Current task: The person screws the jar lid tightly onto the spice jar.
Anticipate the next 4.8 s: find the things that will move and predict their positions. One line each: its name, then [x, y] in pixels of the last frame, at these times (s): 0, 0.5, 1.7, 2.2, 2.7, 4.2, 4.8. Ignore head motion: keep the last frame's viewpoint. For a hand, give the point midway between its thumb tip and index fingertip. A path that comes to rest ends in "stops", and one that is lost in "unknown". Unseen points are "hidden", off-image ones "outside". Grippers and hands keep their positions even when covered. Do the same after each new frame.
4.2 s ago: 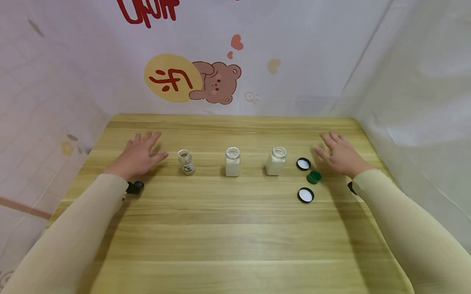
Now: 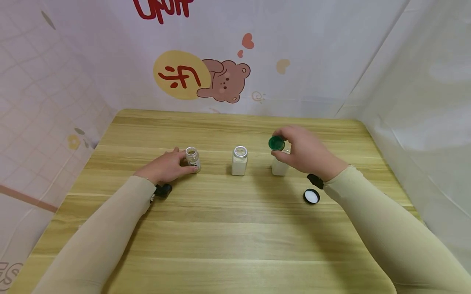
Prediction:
green jar lid: [277, 144] [244, 143] [203, 148] [200, 150] [197, 150] [191, 152] [188, 154]
right hand: [275, 149] [244, 148] [205, 151] [203, 152] [199, 151] [193, 156] [191, 157]

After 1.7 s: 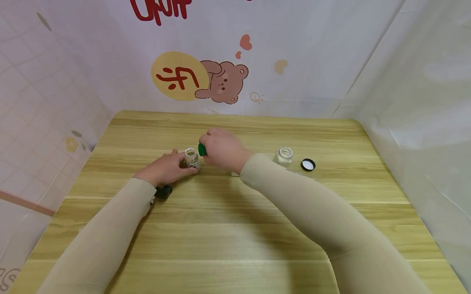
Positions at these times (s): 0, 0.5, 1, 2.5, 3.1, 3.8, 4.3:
green jar lid: [202, 149] [199, 152] [196, 151] [190, 153] stops
right hand: [204, 152] [202, 153] [198, 153] [192, 157] stops

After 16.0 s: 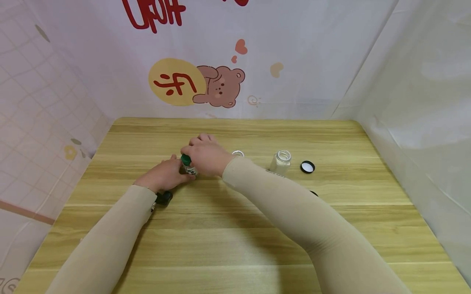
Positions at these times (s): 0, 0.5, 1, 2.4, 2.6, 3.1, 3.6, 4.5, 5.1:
right hand: [186, 161] [187, 161] [188, 162] [187, 162] [187, 163] [186, 158] [201, 141] [291, 123] [311, 146]

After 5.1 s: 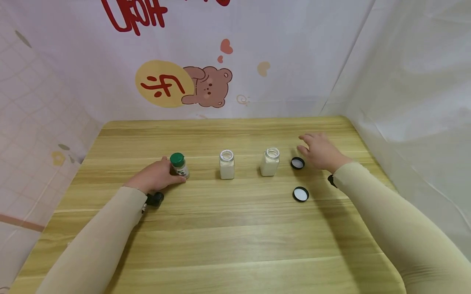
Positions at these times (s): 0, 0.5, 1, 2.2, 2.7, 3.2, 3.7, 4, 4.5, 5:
left hand: [182, 173] [182, 172] [168, 155] [227, 160] [228, 164] stops
right hand: [300, 142] [298, 154] [296, 161] [298, 166] unknown

